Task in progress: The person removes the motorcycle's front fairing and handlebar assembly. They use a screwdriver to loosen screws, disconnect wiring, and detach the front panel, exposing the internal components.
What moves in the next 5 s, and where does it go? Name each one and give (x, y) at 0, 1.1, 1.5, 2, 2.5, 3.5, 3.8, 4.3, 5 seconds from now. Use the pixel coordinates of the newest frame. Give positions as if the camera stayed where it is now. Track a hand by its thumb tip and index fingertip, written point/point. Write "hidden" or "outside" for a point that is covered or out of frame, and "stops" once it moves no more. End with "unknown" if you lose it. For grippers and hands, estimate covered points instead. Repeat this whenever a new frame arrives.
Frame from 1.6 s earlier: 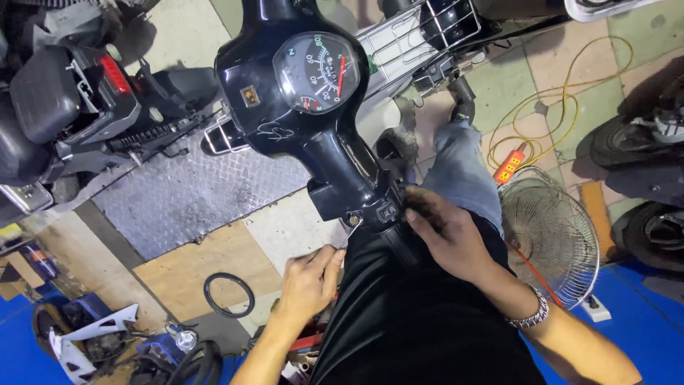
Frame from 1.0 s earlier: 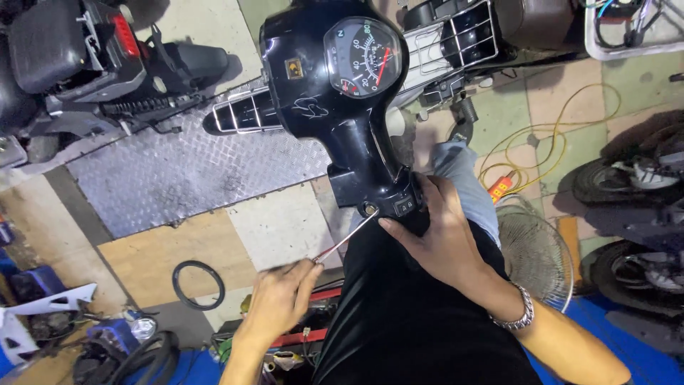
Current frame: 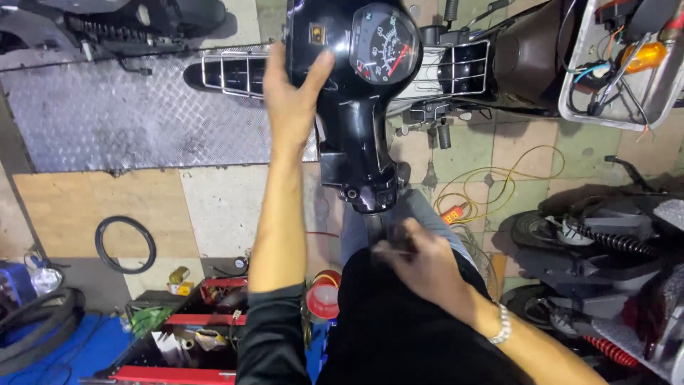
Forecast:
yellow-handled screwdriver: hidden (390, 169) (358, 175) (358, 185) (354, 187) (358, 188) (359, 180) (385, 177) hidden
black handlebar assembly with speedometer: (358, 59) (361, 94) (351, 87) (362, 96) (339, 77) (346, 81) (347, 83) (354, 84) (373, 52)
left hand: (326, 60)/(280, 38) (307, 84)/(320, 85) (285, 74)/(300, 85) (272, 91)/(282, 100) outside outside/(250, 19) outside/(261, 18) outside/(272, 4) (364, 19)/(348, 4)
right hand: (380, 247)/(401, 240) (384, 135)/(360, 162) (391, 132)/(362, 173) (393, 137)/(366, 168) (390, 138)/(360, 155) (393, 136)/(370, 185) (388, 132)/(357, 146) (392, 151)/(375, 175) (469, 76)/(447, 69)

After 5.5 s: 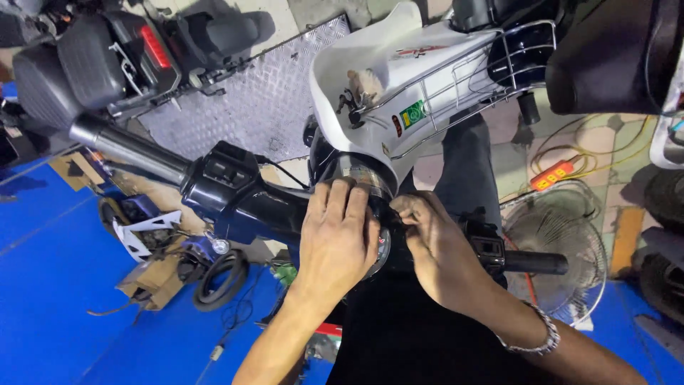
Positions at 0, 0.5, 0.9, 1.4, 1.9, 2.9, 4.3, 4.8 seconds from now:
black handlebar assembly with speedometer: (353, 235) (351, 223) (349, 225) (348, 233) (347, 232) (347, 218) stops
left hand: (369, 206)/(366, 193) (384, 196)/(370, 187) (378, 190)/(365, 189) (313, 223)/(309, 209) (308, 193)/(303, 189) (246, 290)/(254, 287) (329, 191)/(327, 183) unknown
right hand: (411, 224)/(391, 203) (387, 199)/(384, 200) (391, 202)/(383, 207) (395, 212)/(384, 212) (391, 209)/(382, 211) (414, 233)/(392, 214) (386, 200)/(391, 202) (382, 200)/(385, 187)

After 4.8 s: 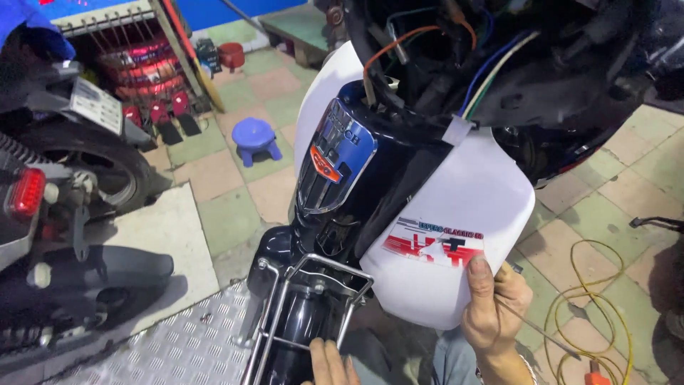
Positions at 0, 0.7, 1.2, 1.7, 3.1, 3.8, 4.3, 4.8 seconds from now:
yellow-handled screwdriver: (515, 314) (503, 310) (510, 308) (509, 309) (509, 310) (497, 305) (509, 315) (508, 313)
black handlebar assembly with speedometer: (492, 53) (492, 53) (511, 76) (512, 48) (517, 70) (524, 25) (513, 20) (504, 15)
right hand: (476, 264)/(462, 248) (477, 266)/(462, 248) (485, 265)/(472, 292) (484, 267)/(459, 260) (485, 265)/(463, 253) (480, 260)/(461, 247) (480, 258)/(465, 246) (471, 268)/(445, 252)

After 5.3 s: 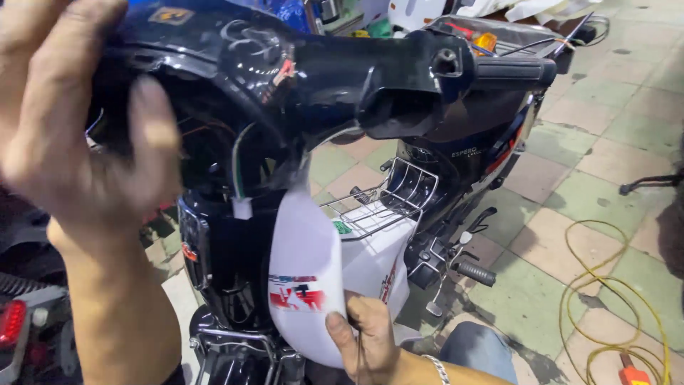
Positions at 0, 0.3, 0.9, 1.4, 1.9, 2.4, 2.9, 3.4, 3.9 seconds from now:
yellow-handled screwdriver: (360, 344) (392, 279) (451, 160) (464, 195) (407, 229) (377, 241) (392, 243) (409, 247) (374, 284)
black handlebar assembly with speedometer: (203, 86) (223, 74) (277, 106) (285, 161) (244, 133) (236, 126) (231, 132) (233, 128) (219, 136)
left hand: (159, 77)/outside (416, 105)/(363, 89) (453, 73)/(400, 66) (335, 160)/(290, 162) (309, 180)/(283, 172) (306, 160)/(284, 184) (125, 201)/(119, 155) (98, 155)/(107, 119) (30, 107)/(71, 106)
right hand: (336, 315)/(334, 327) (444, 199)/(451, 177) (459, 118)/(464, 100) (428, 169)/(421, 167) (363, 213)/(354, 204) (341, 223)/(337, 214) (342, 228)/(348, 210) (410, 210)/(399, 196) (342, 235)/(349, 233)

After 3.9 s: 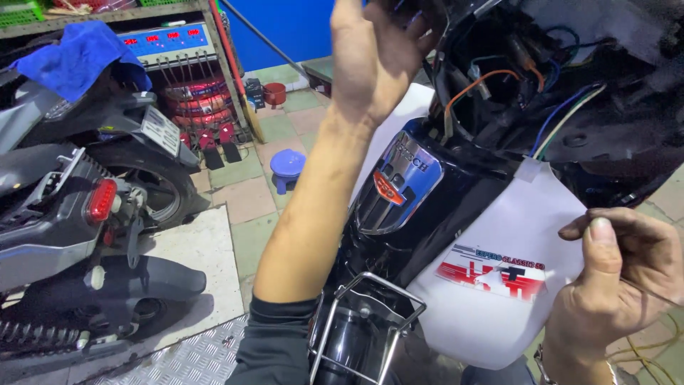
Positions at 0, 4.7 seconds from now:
yellow-handled screwdriver: (636, 284) (522, 191)
left hand: outside (532, 97)/(540, 56)
right hand: (601, 222)/(602, 222) (529, 199)/(509, 197)

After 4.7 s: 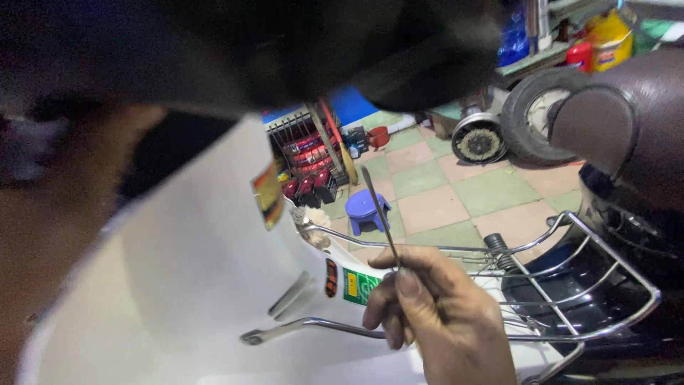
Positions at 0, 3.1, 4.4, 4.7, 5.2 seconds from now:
yellow-handled screwdriver: (395, 257) (263, 197) (309, 232) (313, 309) hidden
black handlebar assembly with speedometer: (214, 48) (108, 52) outside outside outside
right hand: (401, 275)/(374, 266) (271, 223)/(266, 215) (304, 283)/(312, 269) (304, 338)/(316, 330) unknown

